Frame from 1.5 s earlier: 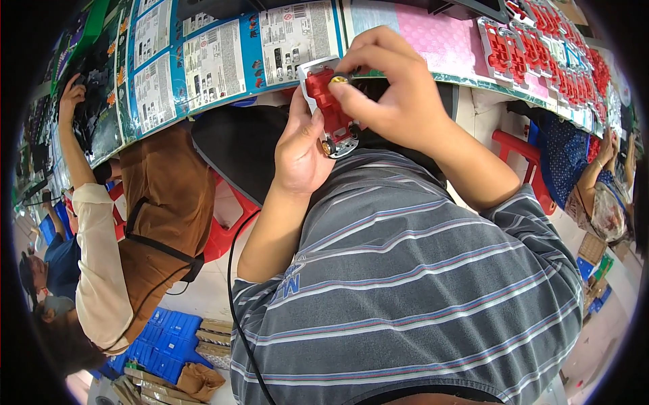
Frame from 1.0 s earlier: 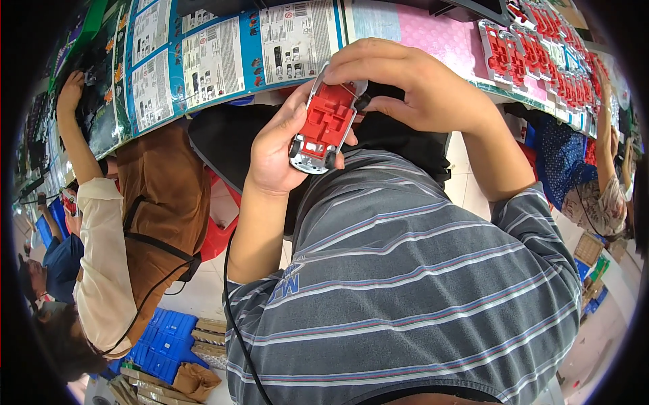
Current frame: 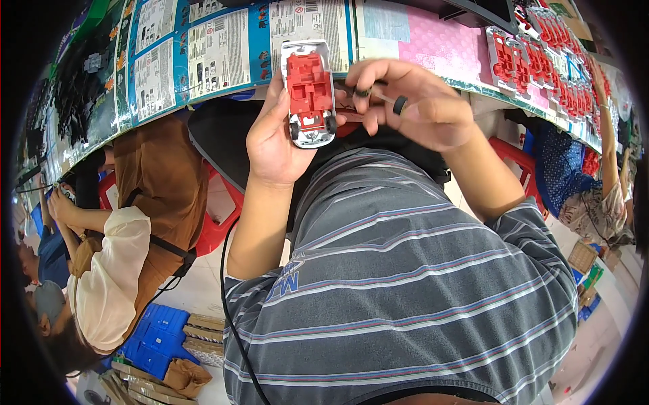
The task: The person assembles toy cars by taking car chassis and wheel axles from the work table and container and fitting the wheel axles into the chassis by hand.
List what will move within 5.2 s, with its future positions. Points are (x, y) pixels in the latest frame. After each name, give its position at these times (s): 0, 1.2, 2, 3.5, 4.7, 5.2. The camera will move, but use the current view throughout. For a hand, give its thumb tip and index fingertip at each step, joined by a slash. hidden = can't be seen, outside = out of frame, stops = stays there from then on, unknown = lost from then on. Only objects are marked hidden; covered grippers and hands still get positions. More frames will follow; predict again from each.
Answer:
white and red toy car chassis: (308, 94) (321, 117) (318, 129) (311, 109) (139, 0) outside
black wheel axle with gold hubs: (312, 128) (351, 88) (339, 100) (277, 107) hidden hidden
black wheel axle with gold hubs: (381, 97) (363, 62) (342, 75) (346, 101) hidden hidden
left hand: (280, 90)/(303, 59) (295, 105)/(322, 76) (303, 108)/(336, 90) (320, 129)/(259, 72) (158, 3)/(135, 23) (177, 62)/(160, 64)
right hand: (423, 116)/(365, 86) (378, 107)/(345, 62) (374, 103)/(328, 76) (350, 125)/(344, 70) (367, 62)/(362, 43) (492, 89)/(501, 75)

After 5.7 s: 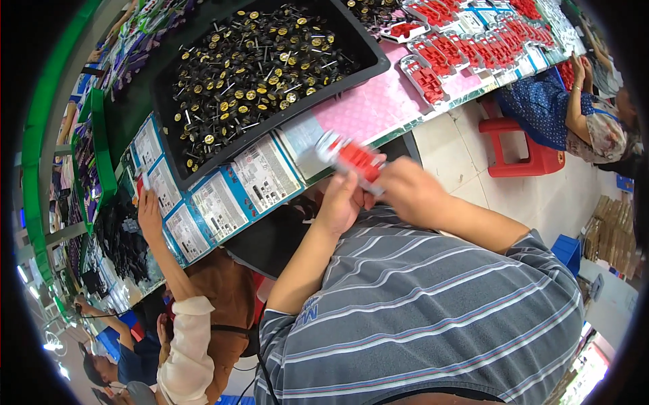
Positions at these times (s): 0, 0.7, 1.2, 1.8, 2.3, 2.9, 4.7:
white and red toy car chassis: (354, 162) (289, 184) (282, 167) (241, 192) (238, 247) (285, 278) (294, 265)
left hand: (347, 170)/(369, 153) (293, 185)/(295, 166) (287, 166)/(288, 146) (237, 191)/(238, 174) (238, 248)/(231, 230) (294, 275)/(293, 268) (297, 264)/(291, 259)
right hand: (387, 198)/(376, 183) (315, 42)/(315, 34) (335, 154)/(325, 128) (349, 165)/(345, 154) (347, 214)/(337, 205) (361, 193)/(372, 193) (390, 240)/(392, 233)

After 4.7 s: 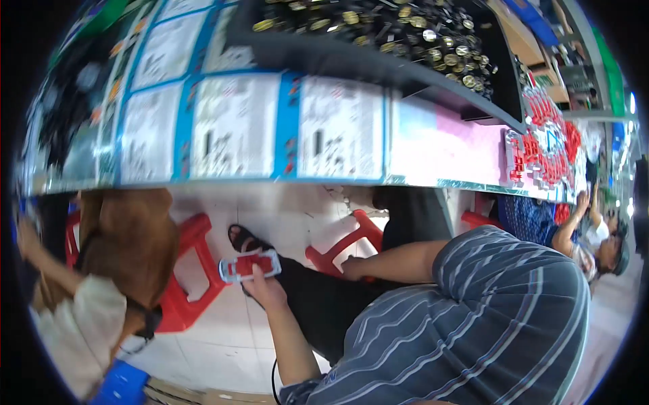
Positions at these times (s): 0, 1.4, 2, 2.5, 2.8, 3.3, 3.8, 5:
white and red toy car chassis: (249, 266) (215, 238) (428, 195) (431, 192) (413, 184) (408, 175) (395, 174) (369, 156)
black wheel axle with gold hubs: hidden hidden (480, 215) (469, 210) (455, 200) (448, 192) (426, 191) (402, 173)
left hand: (251, 266)/(243, 254) (211, 238)/(209, 224) (448, 226)/(425, 145) (459, 229)/(428, 146) (443, 217)/(406, 136) (433, 206)/(403, 133) (416, 201)/(390, 136) (384, 175)/(371, 122)
right hand: (346, 278)/(350, 272) (341, 242)/(342, 232) (463, 251)/(496, 188) (456, 245)/(486, 186) (440, 233)/(475, 171) (430, 232)/(466, 164) (436, 241)/(457, 177) (432, 1)/outside

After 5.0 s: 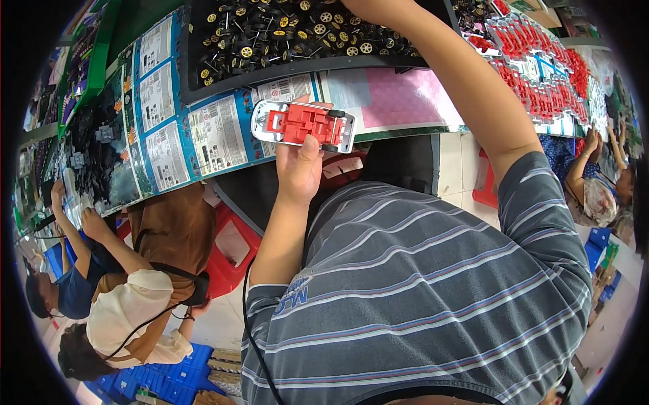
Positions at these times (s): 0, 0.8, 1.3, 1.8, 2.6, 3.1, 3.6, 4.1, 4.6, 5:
white and red toy car chassis: (303, 126) (318, 128) (330, 127) (332, 134) (300, 129) (301, 125) (303, 125) (301, 129) (323, 134) (328, 138)
black wheel axle with gold hubs: (333, 131) (347, 135) hidden hidden (328, 135) (328, 131) (329, 131) (328, 139) hidden hidden
black wheel axle with gold hubs: hidden (387, 24) (312, 123) (314, 133) (422, 9) hidden hidden hidden hidden hidden
black wheel axle with gold hubs: hidden hidden hidden hidden hidden hidden (228, 23) (319, 90) (300, 136) (308, 138)
left hand: (309, 138)/(306, 99) (327, 137)/(323, 103) (349, 152)/(350, 149) (350, 164)/(349, 157) (313, 138)/(306, 107) (316, 132)/(315, 116) (315, 134)/(312, 109) (317, 138)/(318, 119) (341, 158)/(342, 156) (345, 164)/(344, 155)
right hand: outside (381, 27)/(395, 0) (315, 149)/(313, 100) (318, 161)/(316, 110) (412, 17)/outside outside (232, 36)/(226, 9) (313, 120)/(314, 84) (303, 164)/(298, 115) (309, 161)/(308, 118)

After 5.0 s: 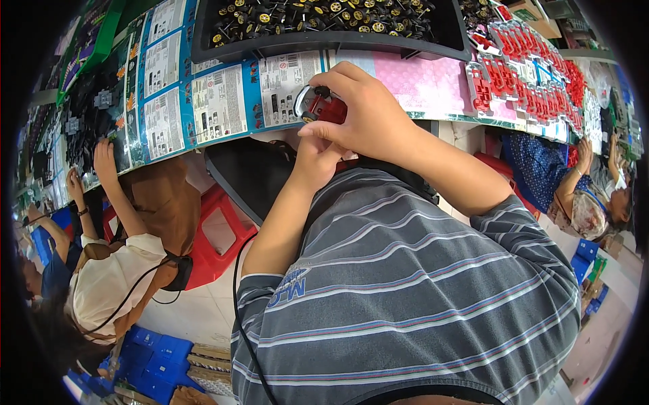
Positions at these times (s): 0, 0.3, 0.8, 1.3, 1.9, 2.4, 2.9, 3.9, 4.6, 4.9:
white and red toy car chassis: (333, 111) (341, 123) (343, 130) (337, 131) (320, 125) (195, 109) (255, 99) (169, 75) (175, 29) (175, 29)
black wheel axle with gold hubs: hidden hidden (357, 160) (356, 158) (340, 147) (219, 116) (295, 108) (184, 83) hidden hidden
black wheel axle with gold hubs: (315, 104) (321, 108) (315, 114) (310, 111) (299, 103) (174, 105) (229, 91) (152, 72) hidden hidden
white and red toy car chassis: (479, 88) (479, 88) (479, 88) (479, 88) (479, 88) (479, 88) (479, 88) (479, 88) (424, 102) (336, 123)
left hand: (348, 138)/(348, 129) (350, 146)/(354, 124) (344, 152)/(349, 114) (340, 151)/(351, 115) (314, 134)/(330, 104) (192, 114)/(197, 95) (282, 125)/(262, 88) (169, 81)/(165, 72) (214, 92)/(212, 89) (341, 141)/(338, 110)
right hand: (314, 128)/(318, 85) (330, 133)/(328, 87) (339, 149)/(328, 99) (348, 140)/(345, 108) (368, 103)/(371, 86) (453, 100)/(456, 91) (308, 110)/(306, 88) (417, 107)/(419, 94) (421, 126)/(428, 97) (415, 37)/(424, 19)

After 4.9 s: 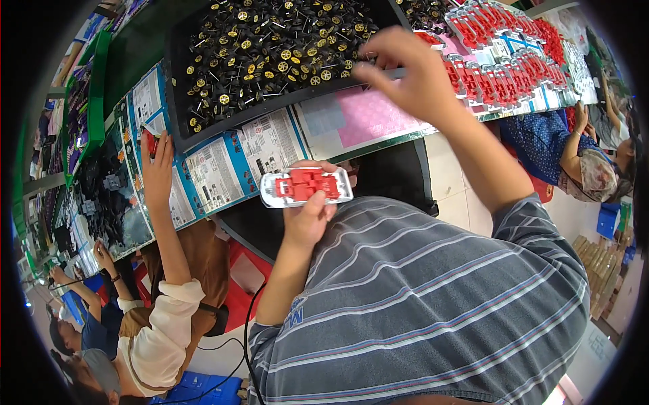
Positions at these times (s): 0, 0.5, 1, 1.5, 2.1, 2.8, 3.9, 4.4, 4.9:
white and red toy car chassis: (306, 186) (306, 169) (312, 179) (305, 182) (299, 178) (299, 168) (305, 196) (298, 195) (240, 183)
black wheel axle with gold hubs: hidden (355, 92) (338, 168) (333, 168) (329, 165) (335, 157) (333, 202) (324, 202) (261, 186)
black wheel axle with gold hubs: hidden hidden hidden hidden hidden (308, 140) (283, 171) (275, 169) (218, 171)
left hand: (320, 194)/(315, 162) (315, 175)/(312, 143) (325, 188)/(310, 145) (324, 190)/(311, 148) (321, 181)/(312, 150) (326, 175)/(318, 145) (295, 200)/(310, 155) (282, 196)/(306, 154) (224, 184)/(230, 161)
right hand: (362, 74)/(366, 52) (358, 113)/(346, 70) (350, 196)/(327, 147) (348, 160)/(339, 121) (235, 68)/(226, 44) (315, 166)/(312, 124) (326, 178)/(314, 144) (328, 169)/(323, 146) (417, 106)/(422, 90)

